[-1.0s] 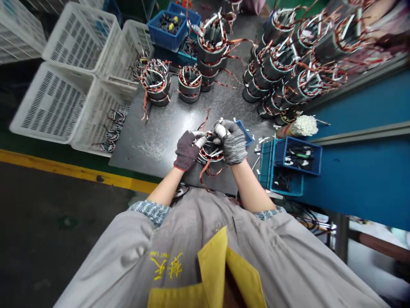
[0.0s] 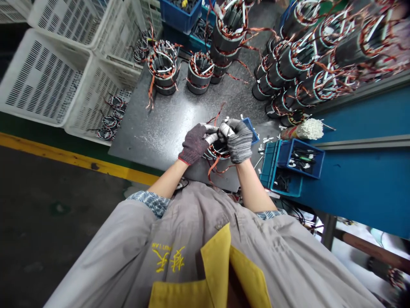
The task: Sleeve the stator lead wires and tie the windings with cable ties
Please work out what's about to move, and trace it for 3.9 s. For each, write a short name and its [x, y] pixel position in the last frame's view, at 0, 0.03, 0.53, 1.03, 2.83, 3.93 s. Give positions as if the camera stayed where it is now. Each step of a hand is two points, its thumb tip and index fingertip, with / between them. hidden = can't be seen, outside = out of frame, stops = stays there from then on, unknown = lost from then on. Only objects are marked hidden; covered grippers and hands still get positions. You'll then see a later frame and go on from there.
copper-wound stator: [217, 146] [216, 147] [213, 145] [215, 144] [180, 117] [178, 120]
blue tray of white sleeve pieces: [247, 133] [247, 133] [247, 133] [247, 133] [239, 136] [253, 147]
left hand: [214, 134]/[214, 130] [213, 135]/[213, 130] [207, 136]/[209, 134] [207, 132]/[208, 131] [196, 130]/[198, 122] [203, 138]/[201, 130]

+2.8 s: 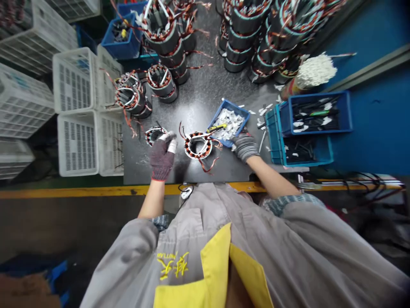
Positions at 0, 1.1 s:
blue tray of white sleeve pieces: [228, 123] [239, 132]
left hand: [172, 142]/[172, 134] [185, 145]/[182, 138]
right hand: [233, 146]/[232, 140] [199, 160]/[202, 151]

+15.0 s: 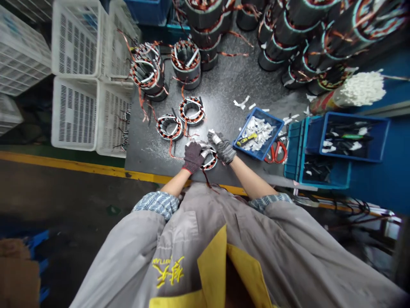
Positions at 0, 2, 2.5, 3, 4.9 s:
copper-wound stator: [207, 157] [156, 136] stops
blue tray of white sleeve pieces: [258, 133] [279, 135] [282, 140] stops
stack of stators with white-sleeved leads: [285, 27] [285, 27] [285, 27] [293, 2] [224, 141]
left hand: [207, 150]/[207, 148] [216, 141]/[224, 134] [247, 101]/[252, 89] [302, 28]/[295, 13] [235, 160]/[225, 153]
right hand: [204, 135]/[204, 139] [268, 156]/[265, 156] [227, 168]/[219, 161] [224, 158]/[216, 152] unknown

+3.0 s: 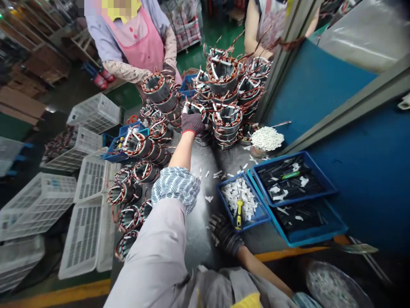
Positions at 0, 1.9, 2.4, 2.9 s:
stack of stators with white-sleeved leads: [196, 119] [186, 234] [186, 237] [193, 242]
left hand: [206, 129]/[199, 123] [194, 258]/[188, 247] [200, 252]/[189, 249] [186, 233]/[188, 218]

